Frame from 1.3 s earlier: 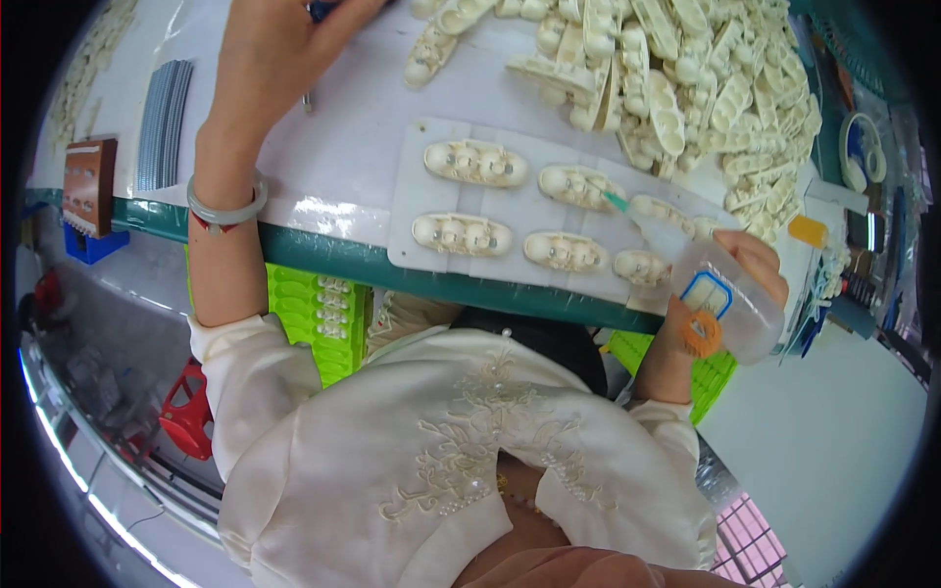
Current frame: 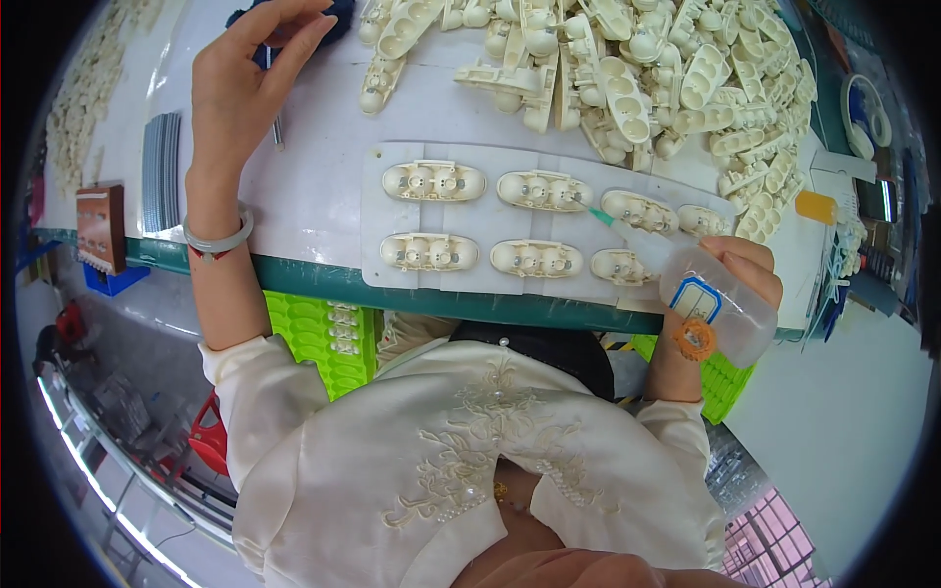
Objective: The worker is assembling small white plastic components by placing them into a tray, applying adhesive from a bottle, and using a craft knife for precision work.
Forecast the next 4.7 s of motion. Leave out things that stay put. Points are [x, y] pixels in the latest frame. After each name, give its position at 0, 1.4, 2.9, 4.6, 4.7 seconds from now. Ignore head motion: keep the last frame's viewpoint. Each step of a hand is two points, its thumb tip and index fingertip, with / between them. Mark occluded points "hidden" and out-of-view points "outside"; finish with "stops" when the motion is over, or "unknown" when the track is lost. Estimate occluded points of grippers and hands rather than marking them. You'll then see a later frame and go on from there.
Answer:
clear glue bottle with green needle tip: [713, 303] [736, 320] [776, 319] [606, 338] [606, 337]
left hand: [312, 33]/[316, 9] [295, 33]/[300, 11] outside outside outside
right hand: [685, 276]/[723, 257] [712, 271]/[751, 282] [771, 316]/[786, 282] [538, 338]/[595, 290] [540, 337]/[596, 289]

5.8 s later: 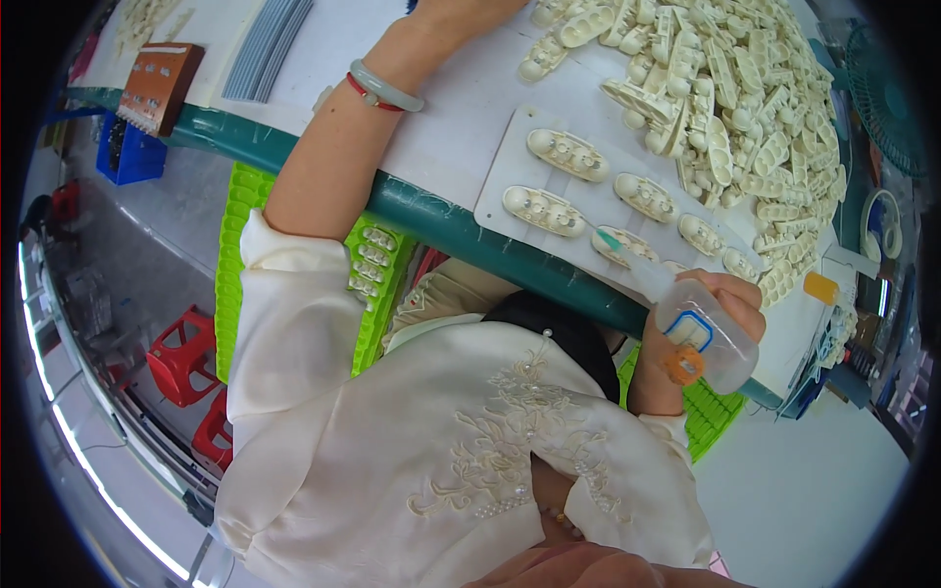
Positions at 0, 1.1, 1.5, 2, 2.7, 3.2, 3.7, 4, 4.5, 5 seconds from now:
clear glue bottle with green needle tip: [703, 332] [707, 339] [730, 348] [724, 343] [727, 345] [740, 357] [727, 353] [756, 376] [745, 372] [755, 384]
right hand: [670, 298]/[711, 292] [640, 351]/[720, 294] [704, 289]/[737, 309] [696, 298]/[736, 305] [714, 344]/[743, 302] [733, 369]/[752, 323] [706, 330]/[740, 317] [754, 397]/[766, 337] [732, 369]/[757, 340] [754, 408]/[765, 358]

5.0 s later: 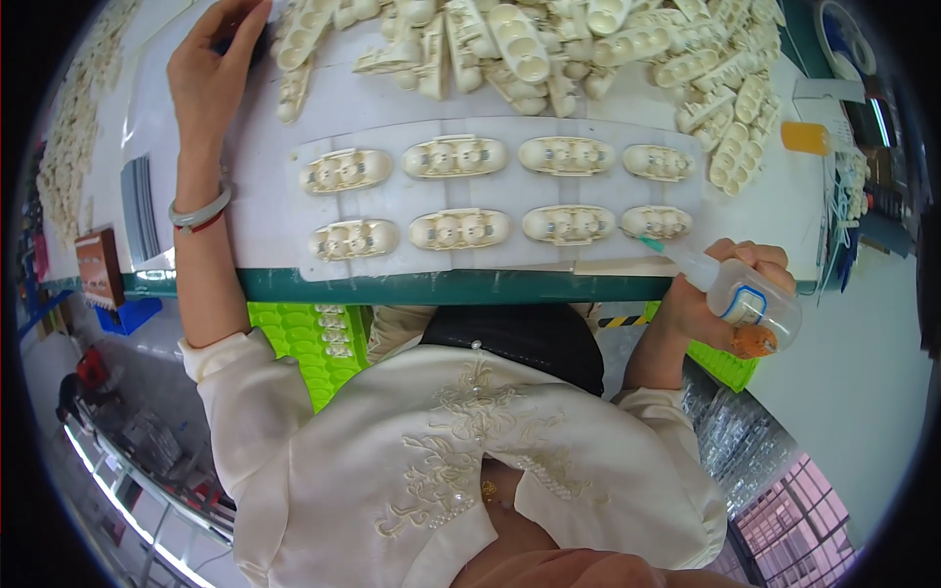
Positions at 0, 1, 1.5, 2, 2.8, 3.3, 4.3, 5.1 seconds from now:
clear glue bottle with green needle tip: [750, 303] [755, 308] [759, 306] [759, 309] [751, 306] [783, 292] [793, 181] hidden
flat bundle of silver magnet rods: [140, 209] [140, 209] [140, 209] [140, 209] [140, 209] [140, 209] [129, 202] [128, 232]
short silver magnet rod: hidden hidden hidden hidden hidden hidden [226, 119] [170, 208]
left hand: [254, 18]/outside [251, 19]/[250, 3] [244, 22]/[245, 6] [242, 24]/[243, 9] [238, 28]/[240, 13] [244, 30]/[244, 17] [147, 212]/[135, 206] [157, 248]/[171, 229]
right hand: [752, 340]/[756, 259] [746, 329]/[765, 263] [757, 326]/[766, 263] [768, 318]/[770, 258] [759, 295]/[761, 263] [793, 315]/[797, 265] [791, 200]/[819, 209] [237, 174]/[186, 142]

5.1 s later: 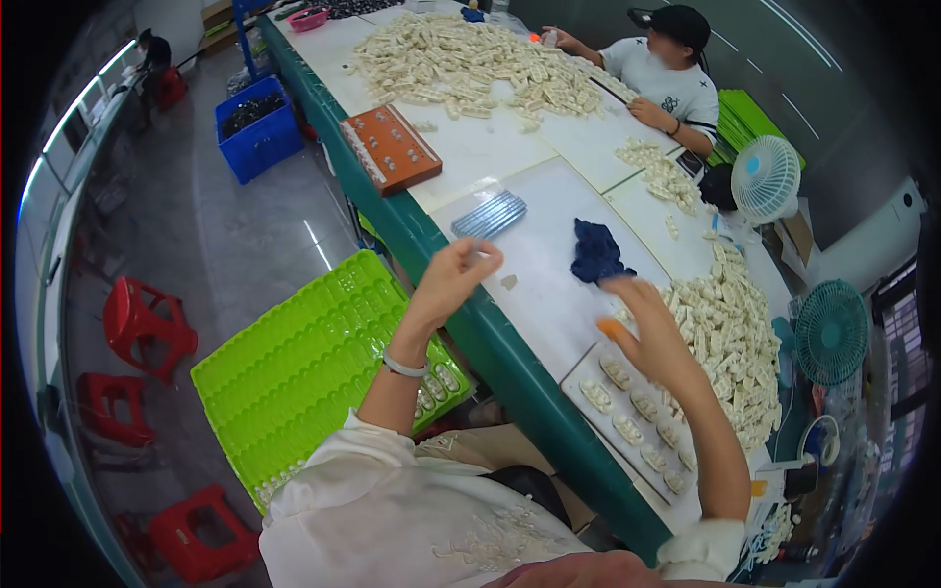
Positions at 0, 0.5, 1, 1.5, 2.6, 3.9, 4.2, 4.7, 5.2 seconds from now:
flat bundle of silver magnet rods: [490, 218] [494, 221] [495, 221] [492, 223] [474, 229] [490, 219] stops
short silver magnet rod: [498, 247] [445, 226] [457, 231] [454, 232] hidden [608, 304] [603, 282] [596, 252] [590, 255]
long silver magnet rod: hidden hidden hidden hidden hidden hidden hidden [505, 304] [541, 422]
left hand: [496, 256]/[498, 259] [467, 230]/[459, 242] [479, 244]/[466, 252] [477, 245]/[463, 254] [437, 246]/[465, 251] [540, 320]/[528, 324] [516, 302]/[506, 305] [503, 314]/[517, 296] [578, 391]/[596, 380]
right hand: [606, 327]/[611, 290] [519, 198]/[522, 200] [522, 200]/[528, 204] [519, 205]/[523, 203] [484, 228]/[474, 210] [564, 334]/[556, 318] [553, 349]/[548, 333] [590, 288]/[581, 272] [608, 427]/[597, 411]

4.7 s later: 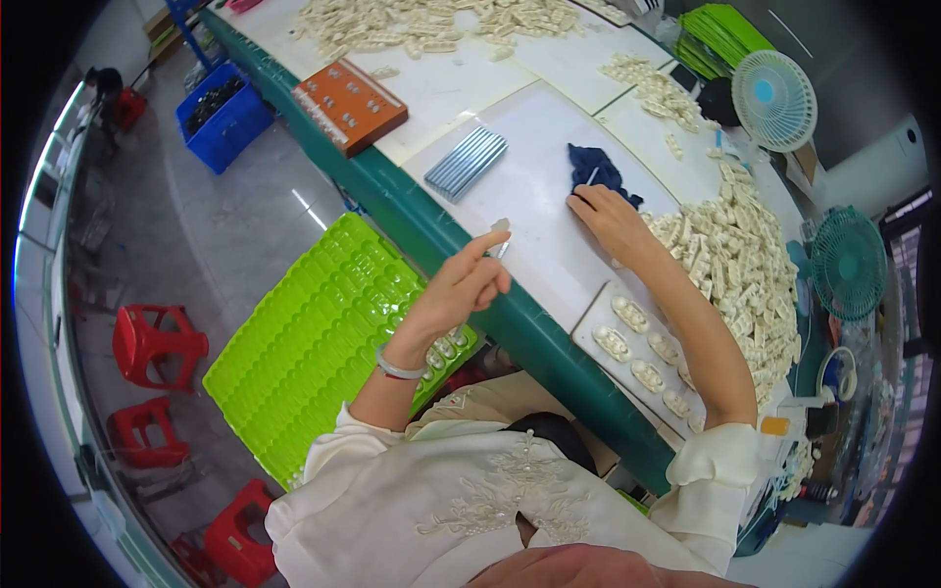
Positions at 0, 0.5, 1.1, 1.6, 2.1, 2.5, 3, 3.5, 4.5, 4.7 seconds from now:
long silver magnet rod: [497, 250] [551, 378] [687, 348] [730, 347] [731, 370] [732, 382] [727, 379] [722, 377] [719, 381] hidden
left hand: [496, 261]/[508, 238] [586, 345]/[605, 324] [691, 401]/[688, 401] [715, 389]/[713, 381] [723, 388]/[724, 381] [723, 397]/[727, 390] [734, 379]/[741, 373] [718, 386]/[719, 380] stops
right hand: [589, 219]/[577, 202] [623, 376]/[610, 361] [701, 449]/[711, 429] [701, 410]/[705, 395] [703, 409]/[706, 395] [716, 408]/[708, 398] [721, 392]/[715, 398] [721, 393]/[710, 390] [719, 391]/[713, 393] [721, 391]/[716, 396]

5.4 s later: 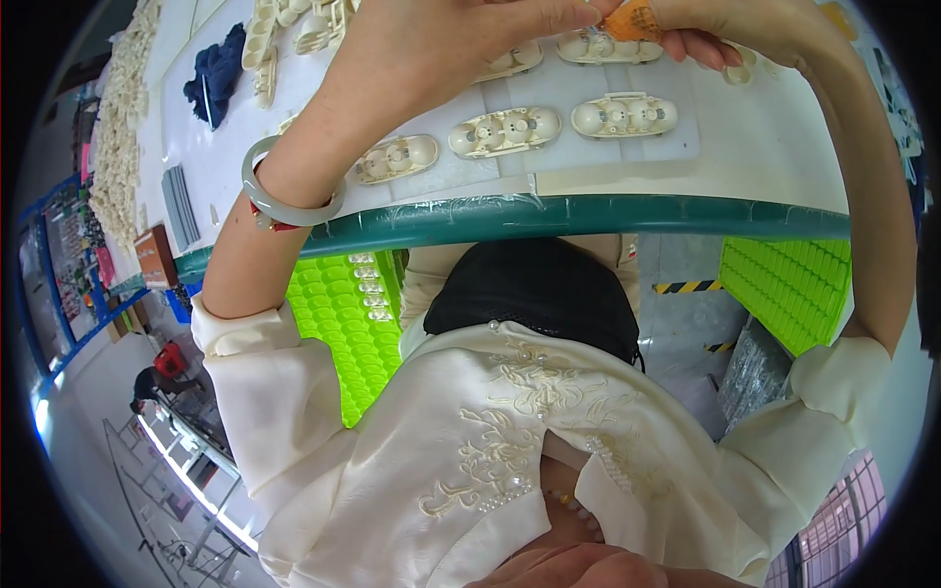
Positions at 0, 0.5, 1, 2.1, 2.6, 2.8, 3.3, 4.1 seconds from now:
left hand: [580, 11]/outside [583, 28]/[574, 3] outside [489, 42]/[475, 23] [465, 38]/[453, 18] outside [458, 39]/[444, 32] outside
right hand: [625, 23]/[614, 32] [615, 19]/[606, 26] [579, 13]/[593, 32] outside [513, 24]/[522, 42] [521, 27]/[530, 42] [514, 23]/[529, 36] [476, 29]/[494, 44]

